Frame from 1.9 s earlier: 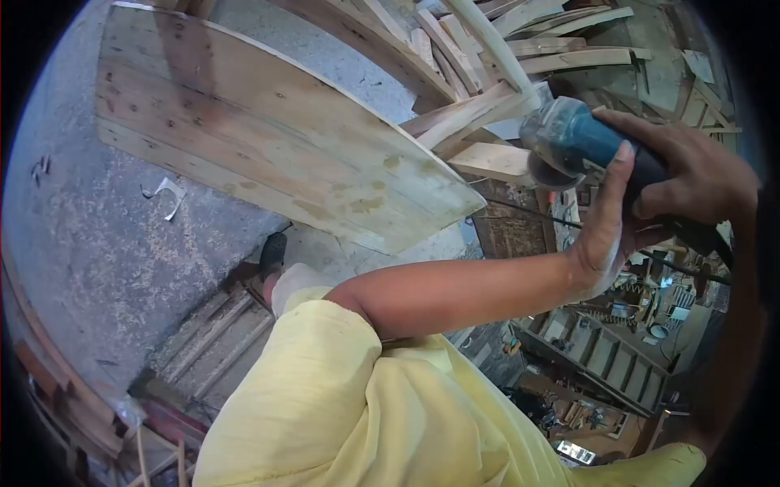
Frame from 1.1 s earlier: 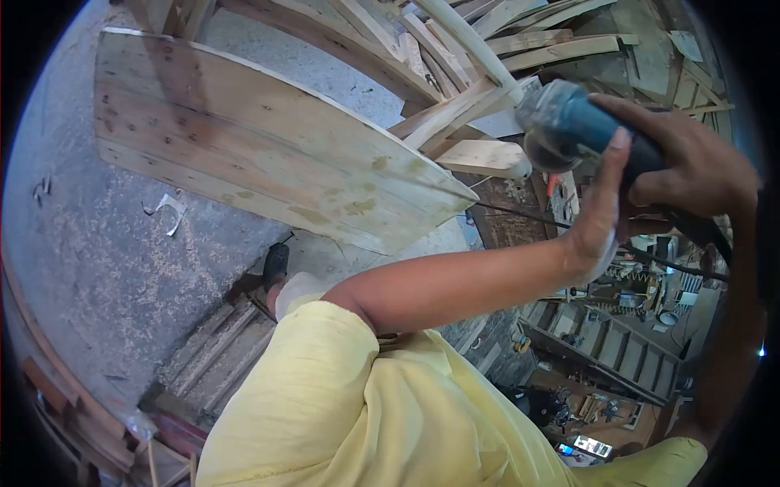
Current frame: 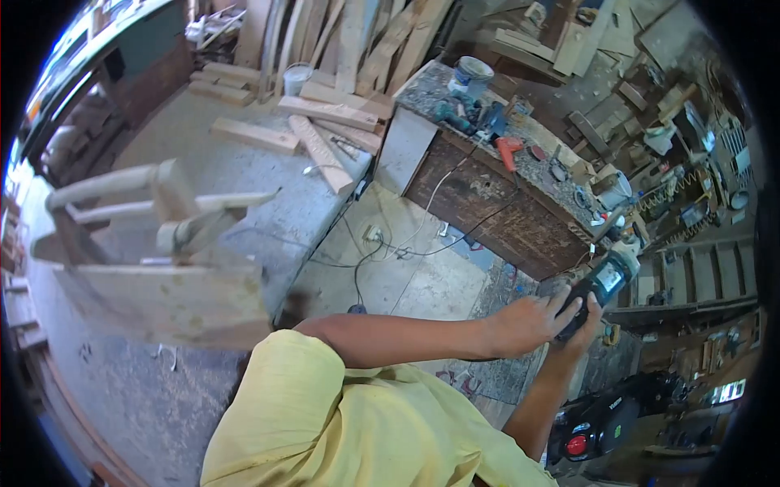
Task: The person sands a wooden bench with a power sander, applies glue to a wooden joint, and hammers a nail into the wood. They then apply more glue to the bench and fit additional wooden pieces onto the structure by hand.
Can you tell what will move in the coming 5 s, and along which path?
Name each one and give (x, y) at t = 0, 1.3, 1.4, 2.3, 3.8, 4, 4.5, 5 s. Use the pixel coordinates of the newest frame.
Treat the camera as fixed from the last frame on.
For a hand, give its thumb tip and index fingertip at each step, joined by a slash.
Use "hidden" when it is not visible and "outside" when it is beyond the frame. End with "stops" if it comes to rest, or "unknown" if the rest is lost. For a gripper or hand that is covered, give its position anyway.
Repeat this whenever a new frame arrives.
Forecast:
blue power sander: (602, 282) (425, 88) (425, 90) stops
thin wood sliver: hidden hidden hidden hidden (498, 121) (519, 93) (510, 84) (502, 75)
left hand: (543, 333)/(573, 300) (433, 103)/(418, 97) (431, 105)/(416, 97) (307, 190)/(305, 198) (308, 138)/(292, 137) (369, 121)/(348, 119) (347, 230)/(336, 234) (399, 269)/(389, 283)
right hand: (593, 299)/(587, 284) (512, 168)/(505, 163) (514, 166)/(507, 162) (447, 188)/(437, 186) (494, 107)/(489, 107) (522, 97)/(520, 97) (519, 112)/(519, 112) (517, 116)/(520, 117)

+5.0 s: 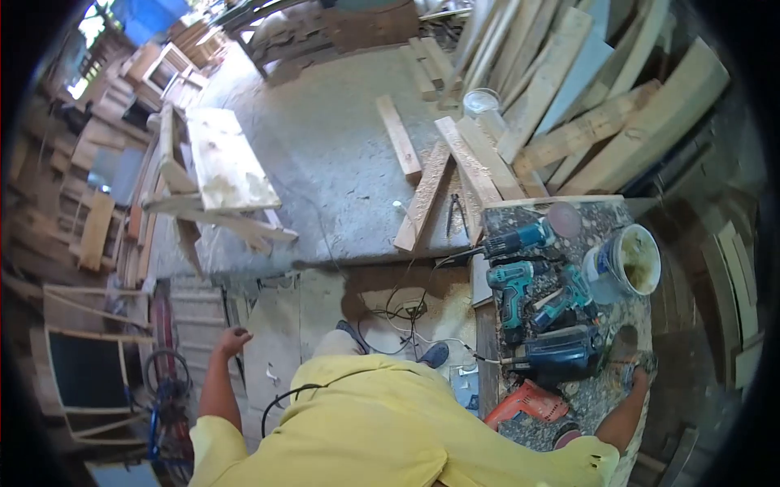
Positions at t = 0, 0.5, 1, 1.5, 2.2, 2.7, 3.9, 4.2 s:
thin wood sliver: (638, 314) (645, 287) (212, 193) (134, 210) stops
left hand: (252, 336)/(247, 333) (216, 304)/(214, 301) (154, 257)/(156, 253) (148, 238)/(147, 231) (149, 224)/(137, 211) (149, 219)/(135, 210) (159, 211)/(144, 197) (157, 211)/(143, 198)
right hand: (637, 370)/(640, 373) (643, 285)/(645, 286) (210, 197)/(217, 195) (134, 208)/(132, 207) (136, 210)/(135, 207) (138, 214)/(132, 208) stops

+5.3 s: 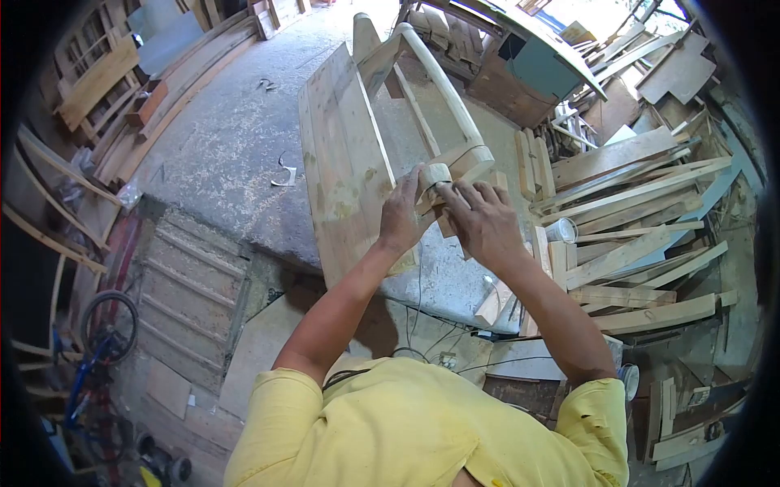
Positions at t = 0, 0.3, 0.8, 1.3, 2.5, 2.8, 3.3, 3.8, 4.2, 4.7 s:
thin wood sliver: hidden hidden hidden hidden hidden (514, 235) (452, 183) (431, 176) (427, 179) (426, 169)
left hand: (439, 211)/(417, 161) (434, 212)/(435, 183) (432, 208)/(439, 191) (433, 201)/(435, 189) (428, 176)/(410, 150) (465, 182)/(448, 155) (437, 208)/(449, 160) (432, 207)/(444, 157) stops
right hand: (452, 216)/(445, 185) (470, 234)/(477, 206) (480, 335)/(486, 326) (458, 380)/(460, 379) (479, 256)/(477, 259) (517, 238)/(516, 237) (460, 193)/(467, 184) (440, 187)/(440, 173) (431, 186)/(431, 177) (434, 174)/(434, 163)

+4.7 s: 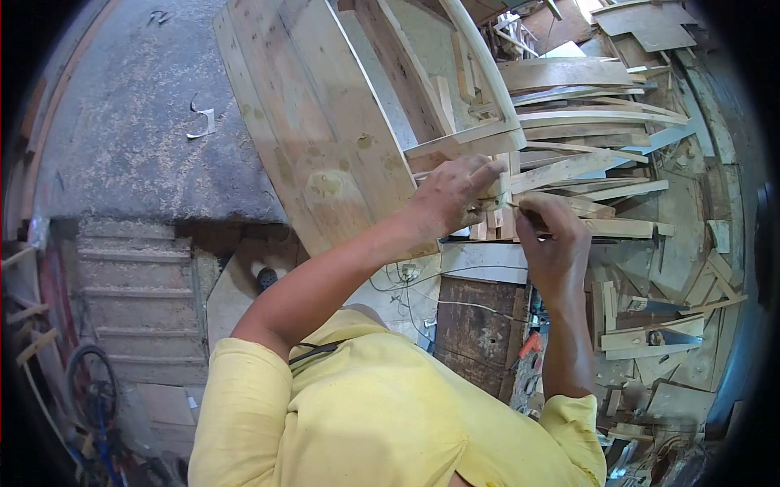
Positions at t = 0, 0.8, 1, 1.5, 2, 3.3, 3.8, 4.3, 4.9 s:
thin wood sliver: (511, 205) (491, 202) (495, 198) (497, 200) (495, 202) hidden hidden hidden hidden
left hand: (477, 214)/(504, 165) (483, 212)/(502, 166) (484, 211)/(503, 166) (479, 215)/(504, 169) (481, 210)/(505, 167) (484, 201)/(489, 196) unknown
right hand: (520, 214)/(523, 202) (497, 208)/(503, 203) (496, 205)/(502, 202) (502, 201)/(504, 201) (498, 207)/(505, 201) (412, 393)/(416, 395) unknown

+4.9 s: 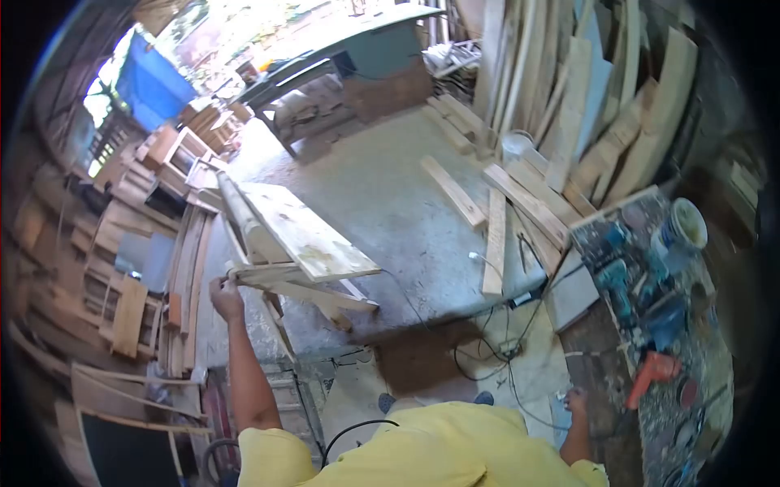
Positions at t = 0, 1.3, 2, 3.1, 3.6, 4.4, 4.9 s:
red-handled claw hammer: hidden hidden hidden (303, 61) hidden hidden (162, 402)
left hand: (232, 276)/(226, 279) (246, 174)/(239, 177) (227, 159)/(226, 168) (215, 156)/(215, 163) (183, 209)/(184, 216) (204, 242)/(208, 238) (212, 275)/(218, 253)
right hand: (567, 391)/(567, 391) (540, 310)/(544, 313) (362, 105)/(365, 110) (310, 58)/(310, 56) (234, 119)/(237, 118) (144, 296)/(145, 293) (159, 393)/(162, 392)

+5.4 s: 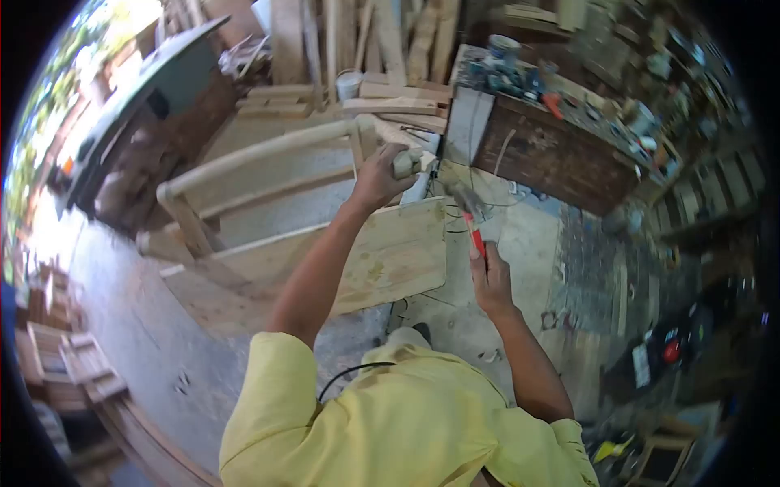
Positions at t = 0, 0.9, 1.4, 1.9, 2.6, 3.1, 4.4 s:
red-handled claw hammer: (472, 225) (465, 186) (459, 186) (467, 182) (548, 269) (537, 198) (573, 105)
left hand: (415, 178)/(404, 149) (412, 177)/(406, 149) (413, 177)/(406, 148) (412, 175)/(406, 147) (429, 157)/(411, 138) (412, 155)/(402, 138) (420, 138)/(402, 147)
right hand: (472, 250)/(474, 253) (462, 199)/(465, 196) (465, 199)/(469, 195) (463, 195)/(470, 196) (551, 278)/(553, 287) (544, 205)/(547, 216) (572, 105)/(577, 104)

